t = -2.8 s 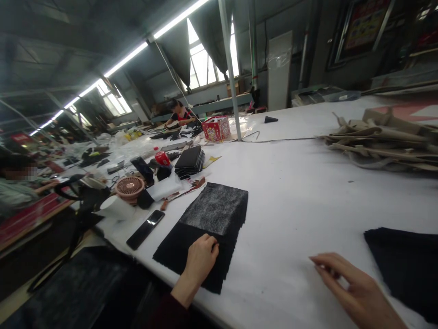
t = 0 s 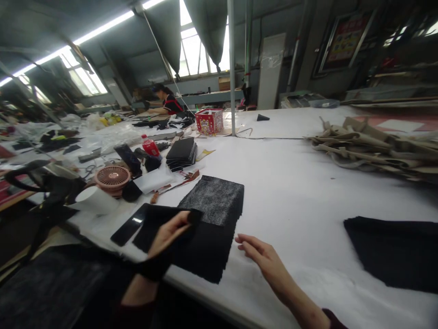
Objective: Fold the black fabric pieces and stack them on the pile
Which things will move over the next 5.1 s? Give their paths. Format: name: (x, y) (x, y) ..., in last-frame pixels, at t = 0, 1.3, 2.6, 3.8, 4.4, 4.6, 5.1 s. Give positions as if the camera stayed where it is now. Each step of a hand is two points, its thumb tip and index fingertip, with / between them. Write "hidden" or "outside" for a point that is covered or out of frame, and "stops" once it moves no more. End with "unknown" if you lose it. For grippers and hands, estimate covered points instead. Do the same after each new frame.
black fabric piece: (161, 236) (298, 287) (295, 279) (299, 292) (299, 293) (302, 295) (305, 294)
left hand: (216, 236)/(215, 236) (282, 251)/(289, 248) (280, 244)/(284, 231) (271, 241)/(288, 234) (281, 250)/(297, 244) (281, 252)/(304, 248) (292, 261)/(316, 261)
right hand: (246, 244)/(238, 238) (296, 244)/(288, 237) (294, 248)/(284, 235) (302, 253)/(292, 243) (318, 272)/(307, 260) (324, 278)/(313, 264) (337, 292)/(324, 276)

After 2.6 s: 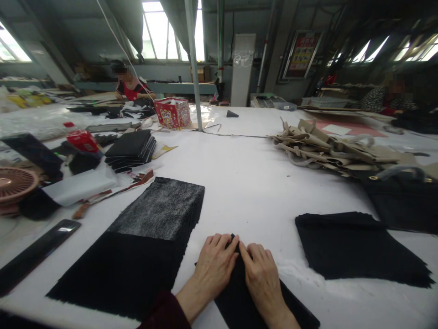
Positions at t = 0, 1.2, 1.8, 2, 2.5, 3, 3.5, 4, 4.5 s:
black fabric piece: (246, 294) (248, 308) (248, 308) (250, 310) (252, 308) (254, 310) (256, 311) stops
left hand: (234, 253)/(240, 238) (225, 252)/(243, 241) (234, 262)/(251, 251) (235, 264)/(258, 255) (244, 273)/(268, 268) (249, 280)/(279, 279) (256, 291)/(288, 291) (260, 295)/(300, 300) (262, 296)/(299, 298)
right hand: (248, 256)/(239, 242) (255, 262)/(246, 251) (269, 281)/(260, 267) (274, 286)/(265, 272) (285, 299)/(274, 284) (295, 313)/(286, 295) (303, 322)/(293, 303) outside/(305, 316) outside/(309, 312)

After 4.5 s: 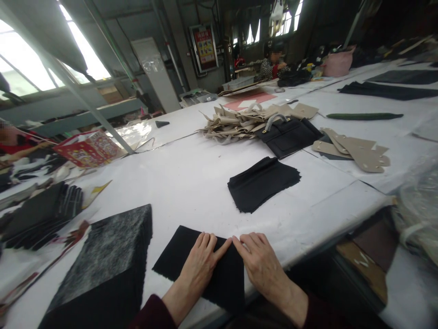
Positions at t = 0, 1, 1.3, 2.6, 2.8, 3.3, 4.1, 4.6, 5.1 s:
black fabric piece: (207, 265) (233, 244) (257, 210) (262, 183) stops
black fabric piece: (92, 306) hidden hidden outside outside (115, 313) (189, 263) (202, 272) (194, 269)
left hand: (211, 254)/(232, 237) (210, 238)/(212, 235) (236, 199)/(238, 194) (109, 292)/(117, 292) (101, 295)/(108, 293) unknown
right hand: (244, 252)/(235, 241) (255, 236)/(244, 220) (277, 185)/(269, 172) (179, 247)/(177, 246) (128, 292)/(115, 303) (131, 288)/(119, 295) (190, 231)/(199, 239) (198, 231)/(196, 232) (198, 235)/(191, 230)

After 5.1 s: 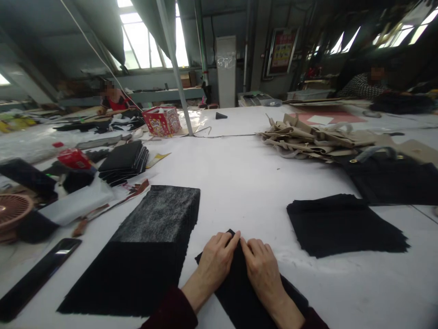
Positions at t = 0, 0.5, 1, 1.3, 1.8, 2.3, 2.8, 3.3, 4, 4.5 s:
black fabric piece: (243, 291) (243, 282) (241, 280) (241, 280) (243, 288) (249, 300) (254, 305) (260, 308) (267, 309) (270, 311)
left hand: (232, 247)/(241, 235) (229, 246)/(240, 233) (229, 245)/(238, 232) (230, 245)/(238, 231) (228, 245)/(239, 234) (225, 248)/(240, 237) (228, 255)/(246, 242) (235, 262)/(257, 254) (246, 271)/(271, 265) (251, 279)/(279, 276)
right hand: (249, 251)/(241, 239) (248, 252)/(240, 239) (248, 252)/(239, 240) (247, 253)/(239, 241) (245, 249)/(238, 240) (253, 256)/(244, 245) (265, 269)/(255, 256) (274, 280)/(265, 265) (285, 292)/(276, 277) (296, 303)/(285, 285)

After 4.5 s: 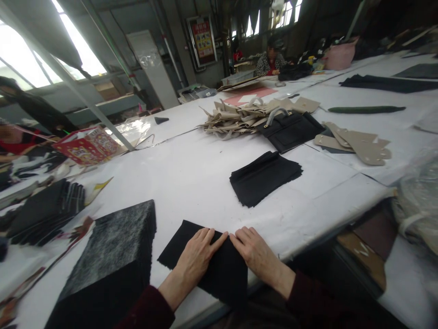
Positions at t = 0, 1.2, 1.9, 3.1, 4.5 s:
black fabric piece: (212, 260) (209, 261) (217, 239) (247, 179) (247, 179)
black fabric piece: (97, 302) (97, 302) hidden outside outside
left hand: (206, 248)/(227, 234) (208, 250)/(230, 234) (207, 231)/(208, 231) (121, 281)/(127, 281) outside
right hand: (239, 245)/(230, 237) (240, 250)/(232, 237) (249, 244)/(236, 229) (204, 212)/(203, 209) (142, 257)/(144, 259)

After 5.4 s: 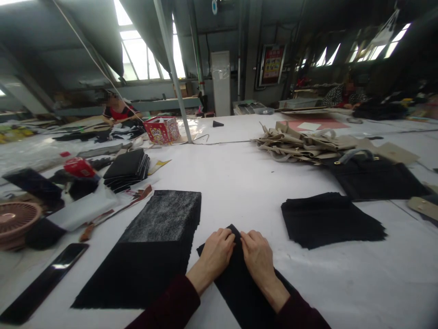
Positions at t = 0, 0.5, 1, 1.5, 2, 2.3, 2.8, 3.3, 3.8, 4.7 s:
black fabric piece: (245, 281) (238, 275) (238, 273) (236, 271) (236, 272) (237, 279) (240, 279) (246, 288) stops
left hand: (233, 244)/(237, 241) (228, 239)/(238, 228) (227, 238)/(236, 227) (226, 237)/(235, 227) (224, 234)/(230, 222) (224, 237)/(232, 229) (223, 240)/(232, 229) (226, 244)/(237, 231) (225, 245)/(243, 236) (234, 253)/(256, 247)
right hand: (245, 239)/(239, 237) (244, 244)/(237, 235) (242, 244)/(235, 235) (242, 243)/(234, 235) (242, 243)/(235, 236) (238, 239)/(231, 232) (246, 246)/(237, 238) (253, 255)/(244, 245) (257, 258)/(248, 250) (270, 272)/(261, 261)

